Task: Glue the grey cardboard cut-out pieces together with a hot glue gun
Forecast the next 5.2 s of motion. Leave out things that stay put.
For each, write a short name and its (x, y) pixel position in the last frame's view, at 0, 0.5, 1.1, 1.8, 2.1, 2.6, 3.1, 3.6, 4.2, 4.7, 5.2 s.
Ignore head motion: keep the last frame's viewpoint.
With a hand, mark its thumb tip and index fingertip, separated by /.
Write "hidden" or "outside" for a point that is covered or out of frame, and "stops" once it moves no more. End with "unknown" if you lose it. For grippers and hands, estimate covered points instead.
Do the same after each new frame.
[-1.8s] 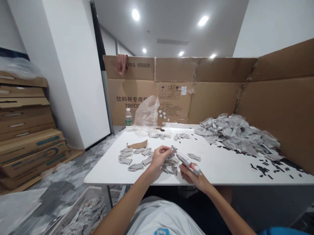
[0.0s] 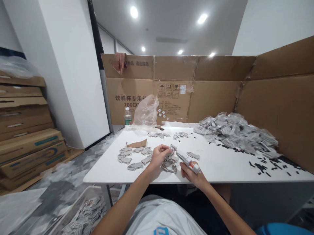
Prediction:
white hot glue gun: (190, 164) (190, 164) (190, 162) (194, 157) (199, 156) (200, 156) (201, 155) (205, 155) (205, 154) (204, 151) (204, 151)
left hand: (174, 151)/(171, 150) (174, 150)/(170, 150) (173, 152)/(168, 152) (171, 149)/(166, 146) (172, 150)/(169, 147) (168, 152)/(171, 151) (168, 147)/(171, 146) (171, 144)/(175, 144) (180, 144)/(182, 143) (188, 153)/(189, 153) (189, 152)/(187, 152)
right hand: (179, 162)/(184, 177) (179, 161)/(183, 176) (179, 160)/(182, 169) (185, 159)/(186, 166) (189, 154)/(189, 160) (190, 154)/(190, 159) (192, 152)/(192, 157) (195, 151)/(196, 156) (196, 150)/(196, 155) (196, 147)/(195, 152) (196, 147)/(196, 153)

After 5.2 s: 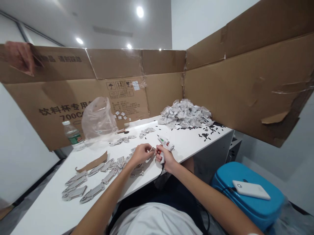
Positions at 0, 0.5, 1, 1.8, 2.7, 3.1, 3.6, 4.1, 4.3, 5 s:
white hot glue gun: (164, 146) (159, 150) (156, 156) (155, 159) (155, 158) (155, 157) (159, 153) (157, 156) (156, 159) (153, 161)
grey cardboard cut-out piece: (153, 149) (136, 149) (136, 150) (138, 152) (136, 152) (134, 151) (131, 150) (136, 151) stops
left hand: (154, 152)/(153, 152) (135, 150)/(134, 148) (137, 153)/(134, 149) (139, 155)/(136, 151) (136, 157)/(135, 152) (135, 156)/(136, 152) (138, 153)/(137, 149) (137, 153)/(134, 152) (136, 155)/(134, 152) (134, 156)/(134, 151)
right hand: (156, 145)/(159, 150) (151, 152)/(154, 159) (148, 161)/(151, 170) (145, 161)/(151, 174) (146, 161)/(149, 168) (146, 162)/(149, 166) (151, 157)/(151, 164) (150, 161)/(151, 169) (148, 164)/(150, 172) (144, 165)/(150, 175)

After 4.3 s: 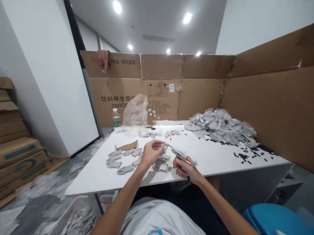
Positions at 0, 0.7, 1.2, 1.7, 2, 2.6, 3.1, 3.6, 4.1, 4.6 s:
right hand: (176, 159)/(176, 168) (172, 159)/(175, 170) (172, 159)/(176, 174) (172, 160)/(177, 174) (172, 159)/(177, 174) (172, 159)/(178, 174) (172, 160)/(175, 170) (172, 160)/(175, 170) (172, 160)/(175, 170) (173, 158)/(175, 168)

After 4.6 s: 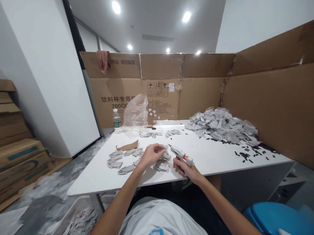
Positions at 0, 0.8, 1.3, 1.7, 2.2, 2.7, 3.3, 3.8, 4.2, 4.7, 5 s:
arched grey cardboard cut-out with brown pattern: hidden hidden hidden (167, 158) (168, 157) (169, 159) (170, 158) (165, 149) stops
left hand: (165, 152)/(165, 150) (165, 157)/(167, 156) (163, 151)/(164, 151) (164, 152)/(165, 152) (169, 155)/(168, 154) (173, 158)/(170, 155) (173, 157)/(173, 156) (167, 147)/(163, 146) stops
right hand: (173, 158)/(176, 167) (173, 158)/(176, 167) (173, 158)/(176, 167) (174, 157)/(176, 167) (175, 156)/(177, 165) (175, 156)/(178, 165) (176, 155)/(177, 164) (173, 160)/(176, 168) (173, 161)/(176, 170) (172, 160)/(180, 172) (172, 160)/(181, 171)

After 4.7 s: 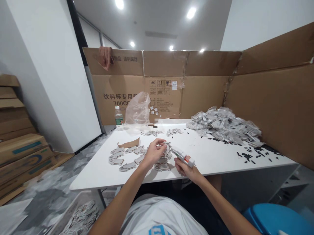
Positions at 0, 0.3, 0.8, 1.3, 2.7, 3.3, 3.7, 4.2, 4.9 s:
arched grey cardboard cut-out with brown pattern: (167, 146) (168, 146) (167, 146) (167, 146) (167, 145) (162, 142) (164, 143) stops

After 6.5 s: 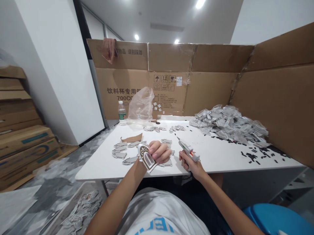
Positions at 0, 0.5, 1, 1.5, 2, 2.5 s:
arched grey cardboard cut-out with brown pattern: (147, 157) (148, 161) (152, 148) (157, 134) (150, 134) (150, 136)
left hand: (151, 142)/(151, 152) (148, 153)/(150, 156) unknown

